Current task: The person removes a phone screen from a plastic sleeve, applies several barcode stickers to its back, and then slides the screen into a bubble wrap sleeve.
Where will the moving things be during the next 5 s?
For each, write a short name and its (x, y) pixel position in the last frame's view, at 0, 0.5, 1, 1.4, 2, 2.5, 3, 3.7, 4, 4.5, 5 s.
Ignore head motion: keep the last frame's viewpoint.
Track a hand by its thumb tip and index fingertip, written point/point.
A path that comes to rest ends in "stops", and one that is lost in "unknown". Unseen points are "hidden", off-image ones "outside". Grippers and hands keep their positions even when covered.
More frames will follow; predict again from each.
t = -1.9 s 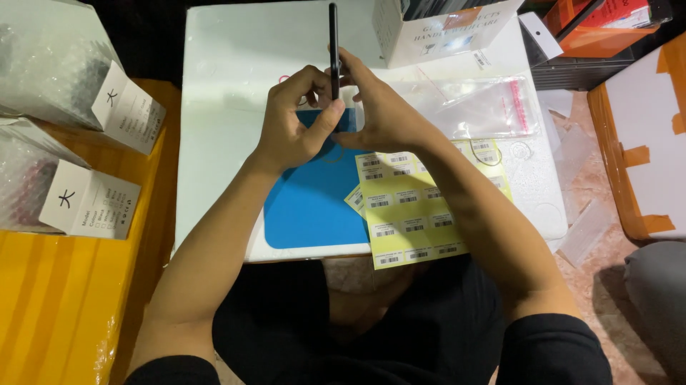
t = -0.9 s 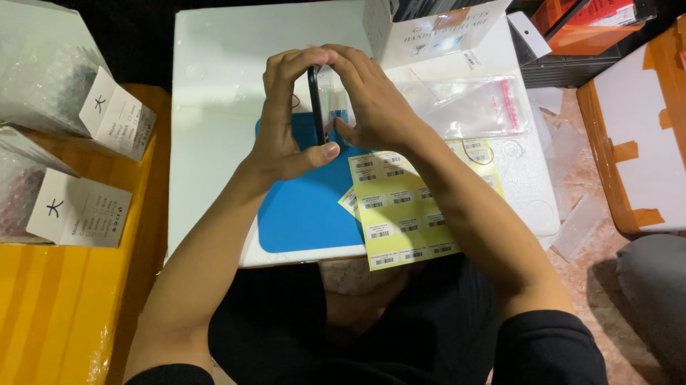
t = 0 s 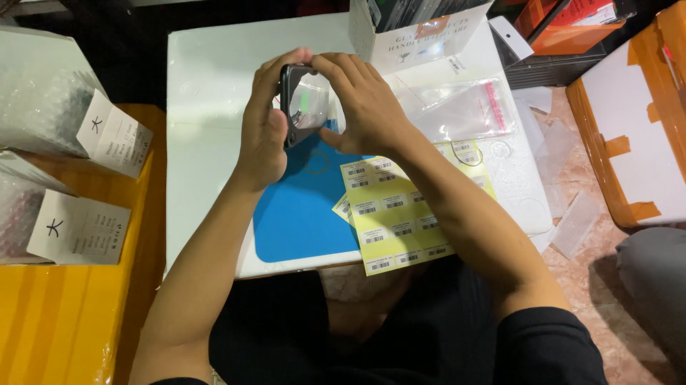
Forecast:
black phone back housing: (303, 104) (296, 58) (289, 71) (290, 76) (288, 85) (286, 88) (297, 112) (316, 129) (321, 133) (324, 140) (320, 116)
left hand: (277, 118)/(301, 56) (280, 82)/(278, 76) (253, 70)/(265, 92) (248, 70)/(268, 79) (251, 74)/(265, 89) (235, 81)/(263, 61) (250, 76)/(280, 89) (284, 89)/(292, 110) (300, 100)/(312, 103) (309, 121)/(320, 113) (305, 87)/(313, 95)
right hand: (321, 129)/(310, 60) (300, 122)/(327, 37) (297, 132)/(323, 55) (299, 137)/(321, 63) (295, 146)/(318, 73) (297, 150)/(314, 82) (321, 101)/(345, 117) (321, 93)/(354, 124) (305, 106)/(344, 123) (311, 128)/(317, 133) (310, 90)/(320, 106)

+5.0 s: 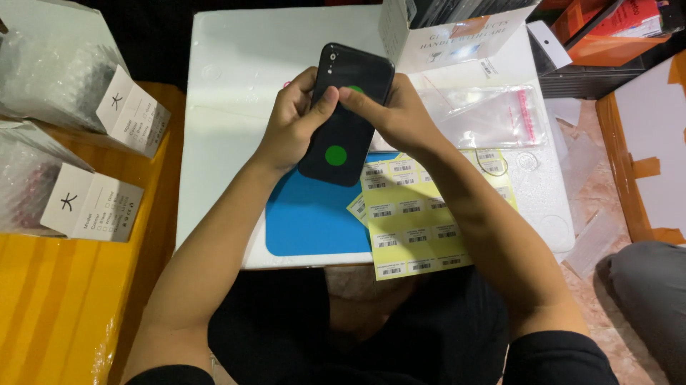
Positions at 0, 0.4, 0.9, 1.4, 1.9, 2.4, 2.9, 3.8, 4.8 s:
black phone back housing: (346, 114) (309, 92) (337, 93) (341, 92) (350, 106) (351, 110) (332, 95) (326, 63) (328, 64)
left hand: (334, 84)/(341, 93) (282, 64)/(298, 73) (328, 84)/(322, 44) (311, 73)/(293, 54) (326, 80)/(314, 52) (322, 80)/(325, 59) (293, 65)/(298, 49) (326, 79)/(319, 55) (324, 77)/(319, 56)
right hand: (339, 87)/(347, 104) (328, 119)/(341, 49) (337, 119)/(341, 96) (349, 100)/(336, 78) (347, 87)/(344, 64) (356, 75)/(347, 72) (352, 105)/(340, 63) (350, 103)/(350, 47) (341, 109)/(340, 49)

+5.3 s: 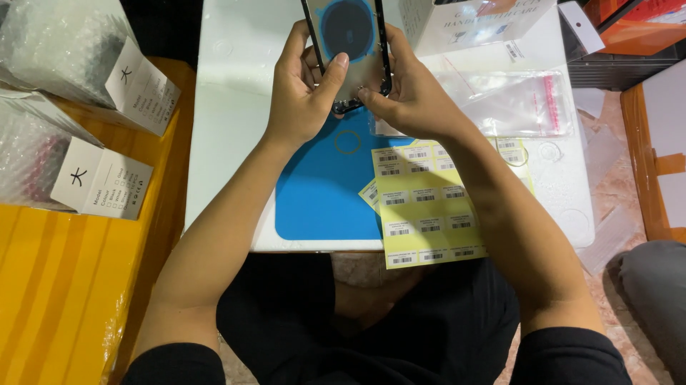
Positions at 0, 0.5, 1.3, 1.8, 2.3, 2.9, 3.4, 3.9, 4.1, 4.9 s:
black phone back housing: (348, 43) (346, 44) (374, 48) (384, 60) (396, 70) (397, 73) (400, 73) (405, 85) (404, 84) (380, 59)
left hand: (346, 56)/(337, 26) (344, 55)/(338, 33) (366, 77)/(363, 51) (376, 89)/(374, 62) (382, 97)/(378, 78) (382, 99)/(377, 86) (386, 100)/(382, 86) (390, 114)/(393, 99) (390, 113)/(391, 102) (367, 74)/(373, 69)
right hand: (358, 90)/(361, 23) (359, 93)/(359, 28) (405, 37)/(418, 76) (408, 22)/(429, 72) (392, 35)/(440, 75) (434, 19)/(446, 73) (413, 16)/(441, 64) (405, 22)/(420, 43) (400, 22)/(427, 53) (389, 43)/(399, 11)

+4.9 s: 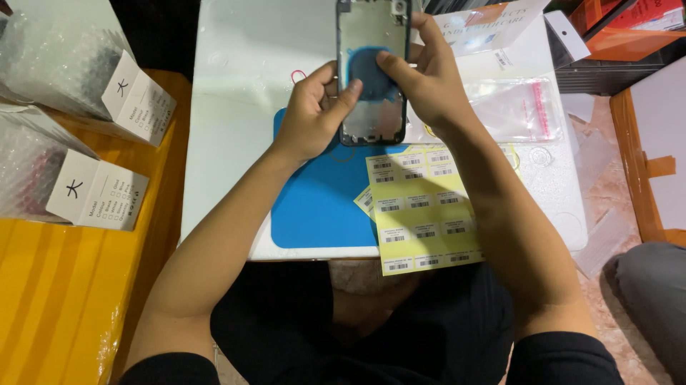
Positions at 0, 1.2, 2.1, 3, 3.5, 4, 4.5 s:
black phone back housing: (372, 70) (344, 80) (349, 80) (344, 82) (350, 82) stops
left hand: (359, 85)/(366, 79) (336, 69)/(339, 64) (332, 67)/(346, 57) (322, 63)/(332, 41) (334, 66)/(341, 49) (333, 65)/(337, 44) (331, 67)/(332, 36)
right hand: (380, 54)/(389, 23) (365, 96)/(352, 40) (362, 95)/(359, 57) (550, 138)/(525, 161) (520, 237)/(528, 234) stops

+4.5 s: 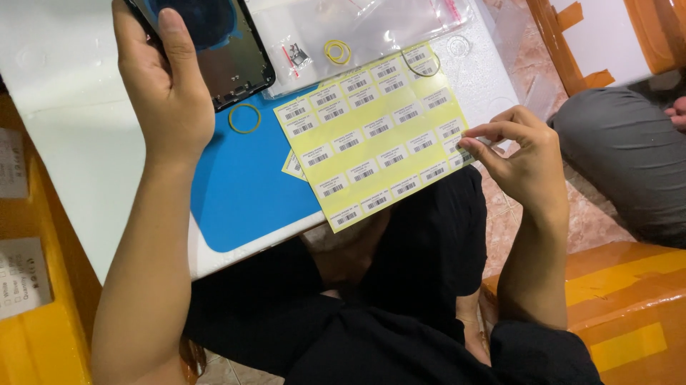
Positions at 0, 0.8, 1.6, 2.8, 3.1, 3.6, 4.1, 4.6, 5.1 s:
black phone back housing: (208, 38) (232, 35) (206, 0) outside (313, 5) (310, 14) (308, 15) (309, 10) (306, 16)
clear plastic sleeve with white header: hidden hidden hidden (363, 19) (361, 21) (361, 25) (359, 26) (304, 41) (121, 37)
left hand: (166, 19)/outside (208, 30)/(215, 20) (192, 15)/(205, 8) (249, 72)/(251, 73) (263, 65)/(260, 64) (258, 70)/(263, 67) (264, 72)/(264, 78) (220, 55)/(197, 71) outside
right hand: (461, 145)/(468, 134) (465, 144)/(477, 138) (357, 11)/outside (346, 15)/(344, 16) (349, 14)/(335, 15) (346, 20)/(341, 22) (344, 23)/(333, 26) (343, 16)/(332, 20) (340, 20)/(321, 24)

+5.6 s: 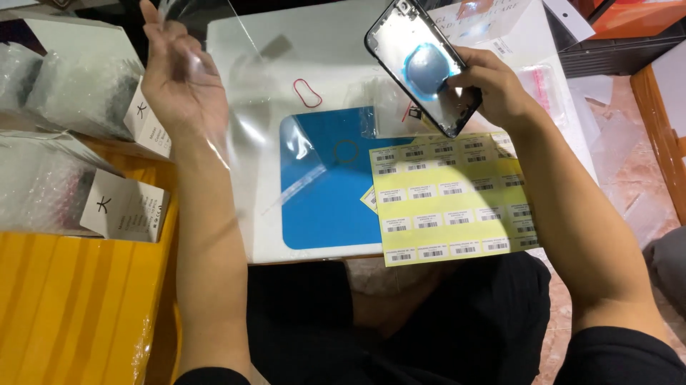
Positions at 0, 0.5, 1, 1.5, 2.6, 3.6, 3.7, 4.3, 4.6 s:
black phone back housing: (422, 66) (418, 59) (431, 36) (413, 56) (369, 87) (325, 64) (330, 66) (362, 85) (364, 85)
clear plastic sleeve with white header: (247, 107) (331, 64) (350, 58) (331, 64) (315, 49) (272, 60) (276, 58) (315, 58) (317, 58)
small zip bag of parts: (414, 112) (414, 112) (414, 112) (414, 112) hidden (417, 88) (423, 81) (387, 88) (382, 92)
left hand: (154, 33)/(151, 5) (267, 44)/(281, 44) (327, 91)/(363, 56) (315, 60)/(320, 60) (351, 83)/(346, 75) (304, 61)/(298, 52) (309, 63)/(304, 54) (346, 82)/(346, 72) (350, 82)/(349, 70)
right hand: (452, 83)/(438, 84) (442, 81)/(416, 72) (441, 60)/(434, 49) (440, 75)/(436, 70) (423, 80)/(412, 50) (421, 84)/(415, 85) (429, 75)/(420, 77) (401, 109)/(390, 95) (392, 121)/(383, 102)

